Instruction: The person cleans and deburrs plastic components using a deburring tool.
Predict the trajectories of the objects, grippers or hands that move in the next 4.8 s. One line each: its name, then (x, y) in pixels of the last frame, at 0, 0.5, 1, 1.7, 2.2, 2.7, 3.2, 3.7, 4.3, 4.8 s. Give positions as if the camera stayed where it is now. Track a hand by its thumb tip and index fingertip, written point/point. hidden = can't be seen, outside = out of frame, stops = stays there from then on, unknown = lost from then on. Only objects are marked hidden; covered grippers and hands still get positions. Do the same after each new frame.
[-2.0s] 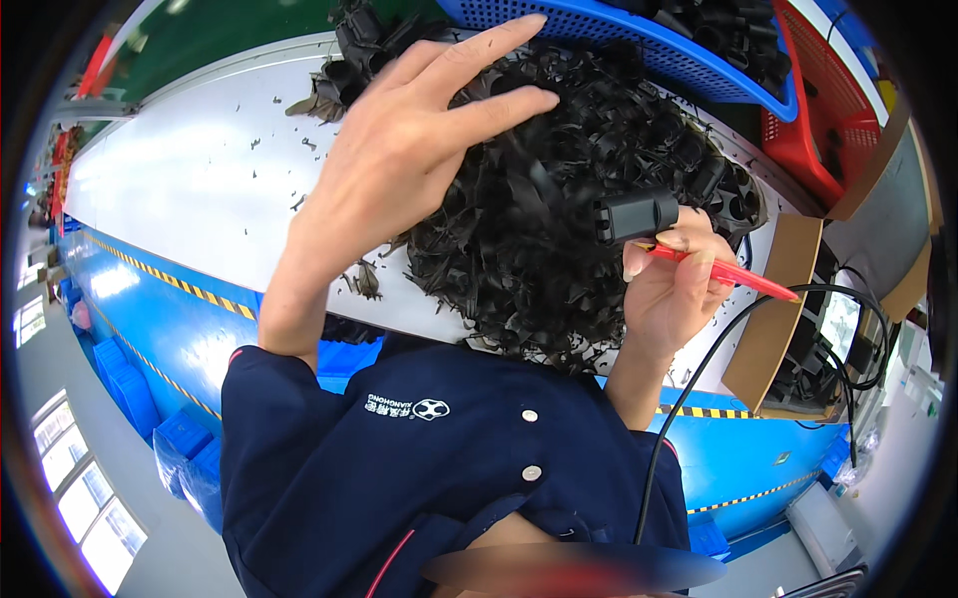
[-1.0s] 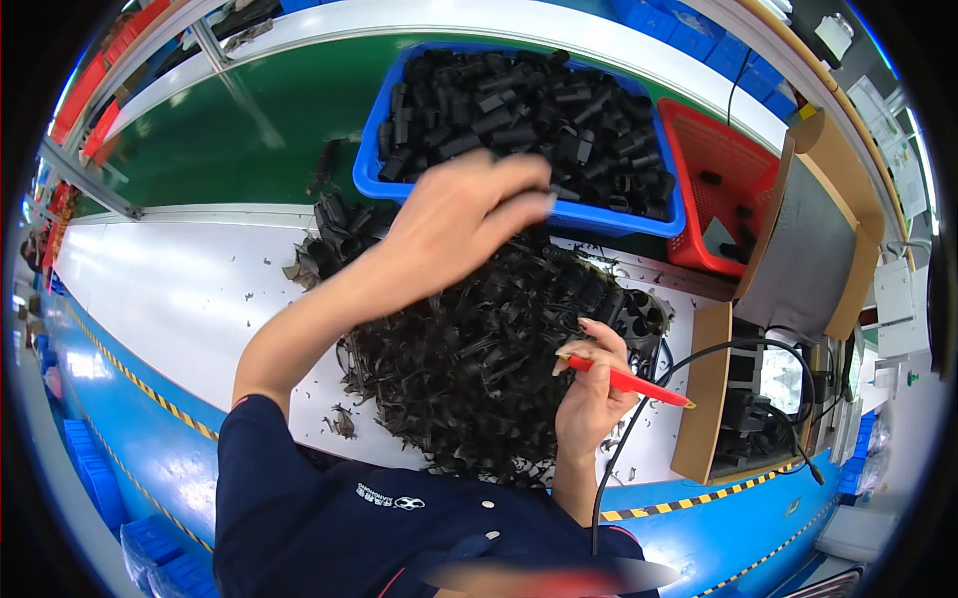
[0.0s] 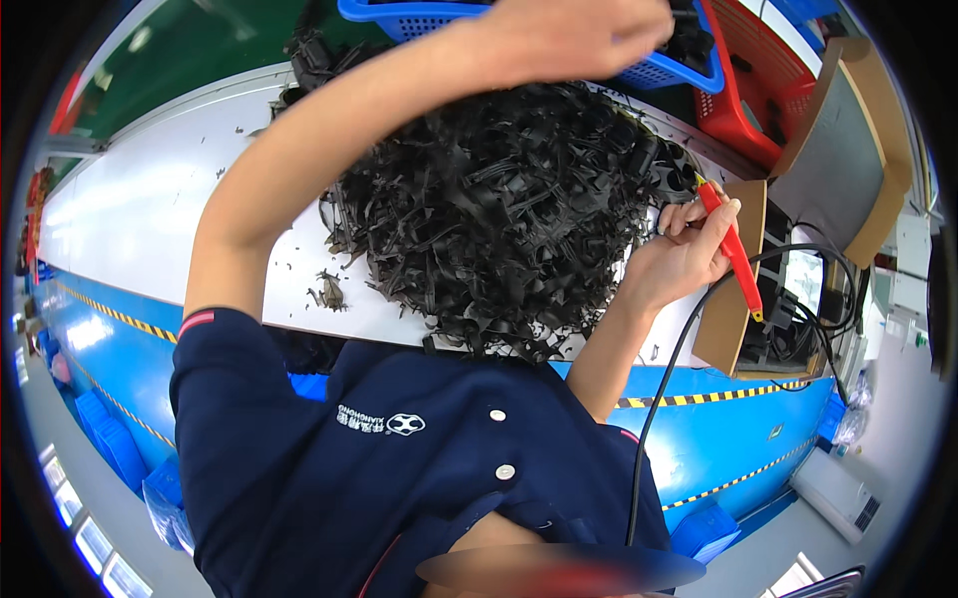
red deburring tool: (730, 245) (736, 235) (697, 183) (763, 127) (799, 161) (814, 198) (812, 188) (798, 199) (776, 216) (671, 228)
strip of joined black molded parts: (669, 169) (663, 176) (615, 124) (682, 107) (675, 132) (710, 155) (711, 153) (698, 159) (638, 119) (571, 148)
left hand: (664, 35)/(666, 9) (658, 118)/(645, 112) (639, 60)/(637, 39) unknown
right hand: (737, 209)/(707, 201) (738, 199)/(716, 176) (646, 168)/(625, 161) (746, 92)/(713, 81) (794, 153)/(760, 122) (828, 191)/(811, 151) (826, 188)/(808, 154) (826, 183)/(812, 197) (755, 202)/(726, 182) (612, 222)/(599, 214)

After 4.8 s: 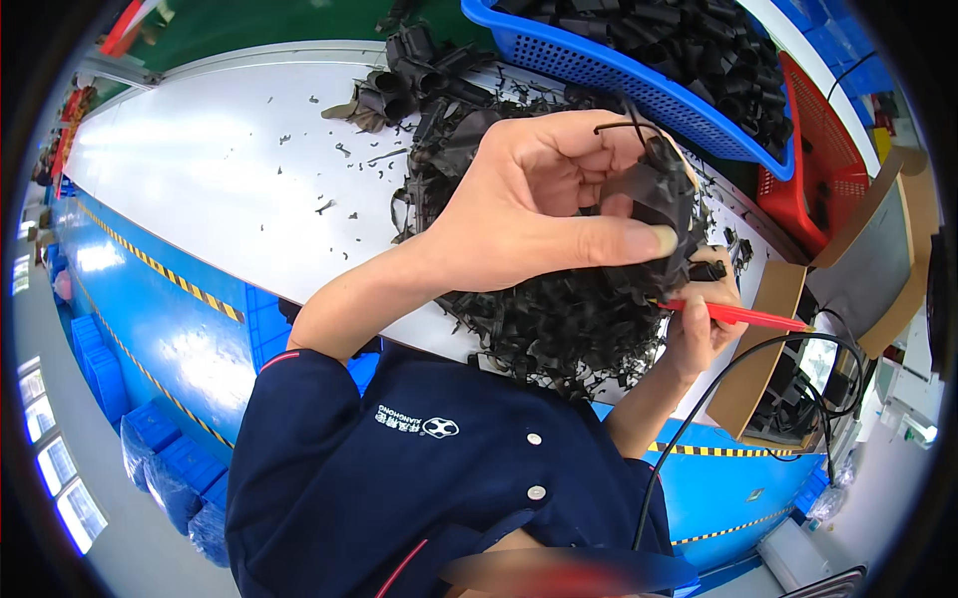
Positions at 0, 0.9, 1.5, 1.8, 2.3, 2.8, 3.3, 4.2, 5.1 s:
red deburring tool: (733, 314) hidden hidden hidden (736, 275) (707, 315) (698, 325) (703, 313) (660, 256)
strip of joined black molded parts: (662, 217) (767, 316) (773, 279) (757, 269) (659, 223) hidden hidden hidden hidden
black molded connector sleeve: hidden (667, 410) (676, 335) (647, 279) (623, 190) (616, 249) (628, 247) (600, 298) (455, 157)
left hand: (651, 257)/(671, 168) (661, 402)/(743, 252) (671, 377)/(697, 280) (649, 229)/(670, 245) (623, 218)/(622, 188) (613, 248)/(622, 209) (620, 262)/(631, 218) (604, 313)/(635, 271) (456, 134)/(463, 107)
right hand: (687, 298)/(673, 285) (878, 288)/(865, 226) (874, 276)/(873, 242) (863, 288)/(868, 262) (720, 250)/(708, 240) (720, 303)/(679, 251) (697, 302)/(671, 254) (669, 234)/(678, 228) (638, 211)/(645, 206)

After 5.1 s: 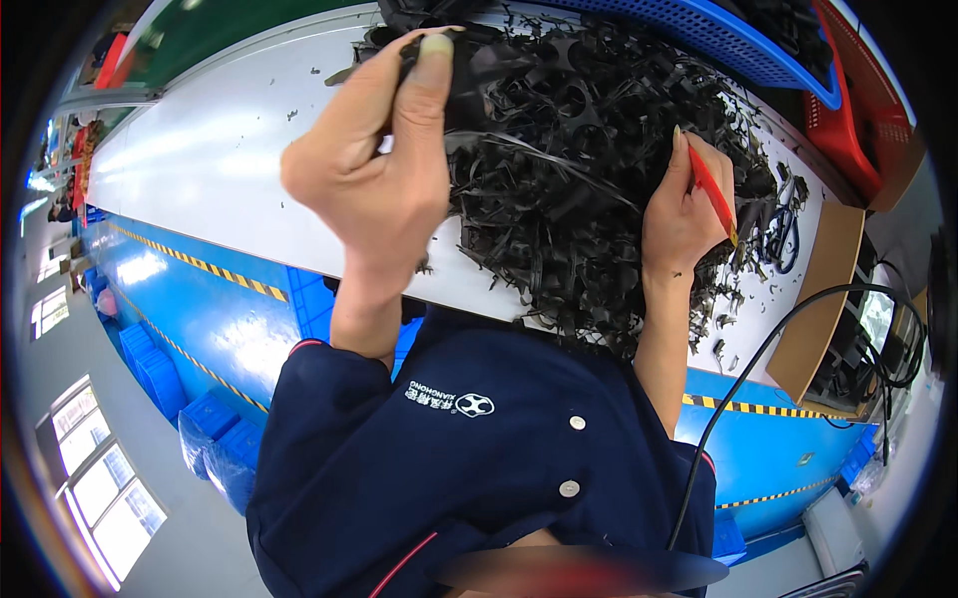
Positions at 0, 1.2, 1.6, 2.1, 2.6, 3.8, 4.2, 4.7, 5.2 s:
red deburring tool: (709, 190) (799, 231) (799, 266) (778, 265) (785, 265) (735, 376) (717, 379) (746, 372) (783, 291)
black molded connector sleeve: (437, 82) (662, 183) (632, 146) (656, 197) (664, 213) (669, 248) (672, 250) (678, 268) (672, 246)
left hand: (428, 53)/(440, 28) (648, 231)/(656, 148) (651, 154)/(625, 83) (642, 231)/(645, 153) (635, 250)/(652, 174) (633, 266)/(660, 213) (639, 262)/(666, 221) (649, 278)/(676, 238) (632, 255)/(658, 205)
right hand: (680, 139)/(686, 133) (817, 230)/(766, 195) (816, 265)/(769, 228) (792, 257)/(734, 220) (814, 257)/(751, 208) (679, 350)/(719, 297) (662, 323)/(706, 285) (723, 371)/(755, 301) (811, 305)/(760, 261)

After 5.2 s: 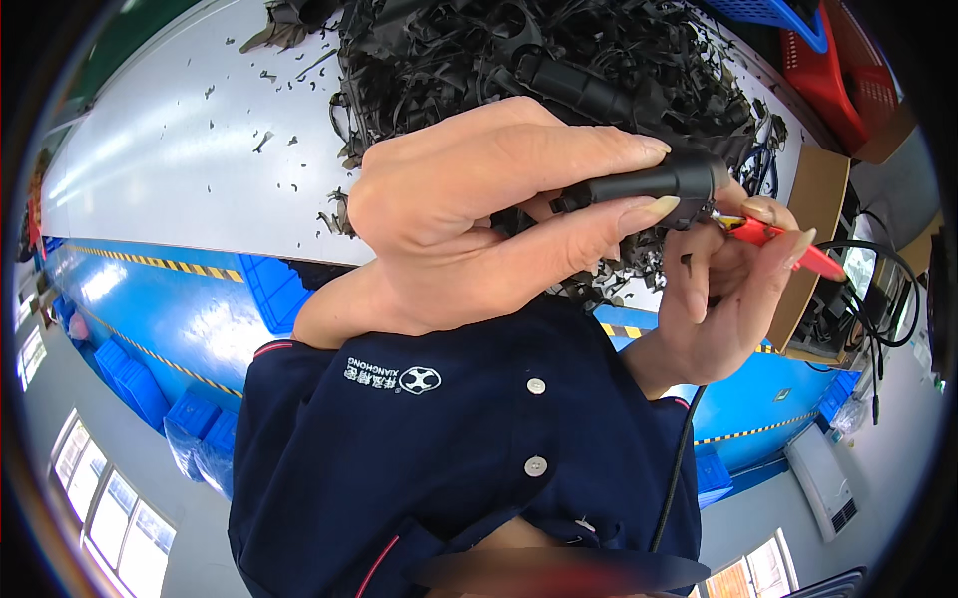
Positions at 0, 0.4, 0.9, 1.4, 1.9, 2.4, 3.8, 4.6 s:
red deburring tool: (783, 245) (780, 252) (787, 229) (740, 163) (813, 159) (776, 205) (778, 186) (759, 191)
strip of joined black molded parts: (602, 97) (602, 97) (602, 97) (586, 118) (635, 110) hidden (644, 112) (644, 112)
black molded connector sleeve: (650, 187) (658, 198) (630, 181) outside (507, 16) (617, 119) (592, 132) (623, 143)
left hand: (598, 199)/(629, 136) (610, 215)/(641, 156) (586, 178)/(625, 137) outside (500, 19)/outside (587, 87)/(601, 80) (566, 143)/(594, 85) (577, 161)/(613, 110)
right hand: (814, 263)/(756, 208) (805, 250)/(743, 197) (726, 144)/(715, 127) (649, 161)/(641, 157) (774, 124)/(748, 120) (781, 200)/(704, 148) (725, 126)/(705, 114) (768, 175)/(707, 147)

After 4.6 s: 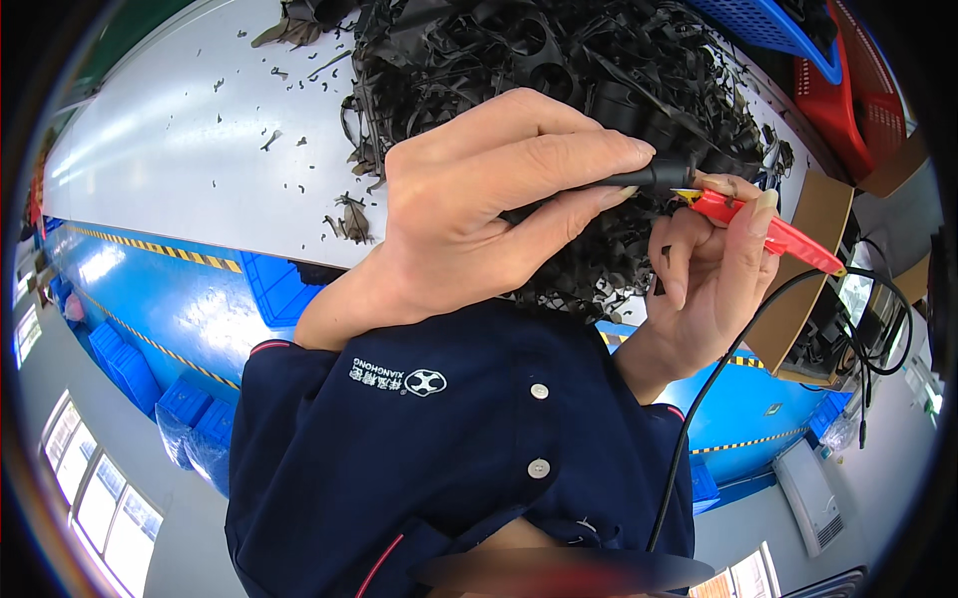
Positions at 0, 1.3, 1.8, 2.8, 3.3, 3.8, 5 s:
red deburring tool: (763, 229) (753, 236) (752, 232) (796, 248) (792, 240) (817, 261) (772, 231)
strip of joined black molded parts: (636, 117) (636, 117) (636, 117) (636, 117) (679, 173) (728, 167) hidden
black molded connector sleeve: (636, 175) (733, 371) (787, 520) hidden hidden hidden hidden
black molded connector sleeve: hidden (617, 125) (617, 125) (617, 125) (633, 141) (687, 66) hidden
left hand: (588, 188)/(629, 143) (647, 406)/(700, 355) (761, 560)/(788, 539) unknown
right hand: (774, 213)/(717, 182) (725, 170)/(716, 152) (719, 173)/(714, 153) (793, 197)/(768, 165) (794, 188)/(764, 154) (828, 236)/(801, 184) (737, 121)/(746, 121)

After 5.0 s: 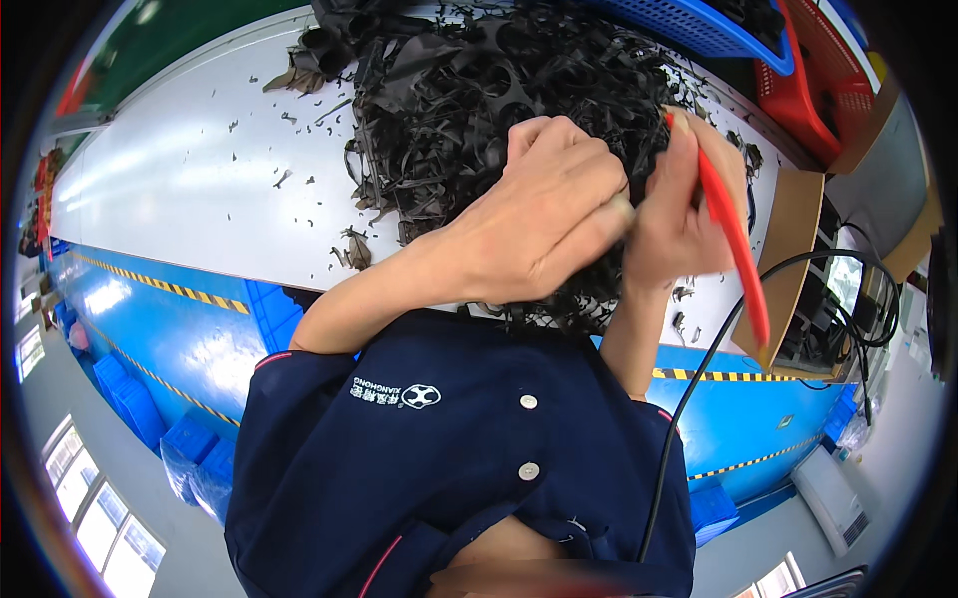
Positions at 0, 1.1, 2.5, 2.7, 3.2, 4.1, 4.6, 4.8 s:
red deburring tool: (723, 217) (746, 221) (704, 236) (701, 230) (709, 242) (701, 217) (699, 216) (704, 232)
black molded connector sleeve: hidden (543, 188) (551, 186) (548, 189) (560, 199) (572, 187) (569, 193) (563, 185)
left hand: (615, 227)/(605, 196) (576, 251)/(576, 153) (543, 215)/(546, 145) (549, 216)/(552, 147) (555, 226)/(562, 157) (546, 206)/(566, 178) stops
right hand: (676, 125)/(683, 123) (765, 209)/(696, 176) (723, 221)/(645, 199) (722, 219)/(645, 193) (703, 215)/(642, 188) (695, 194)/(647, 186) (697, 192)/(644, 182) (657, 186)/(638, 175)

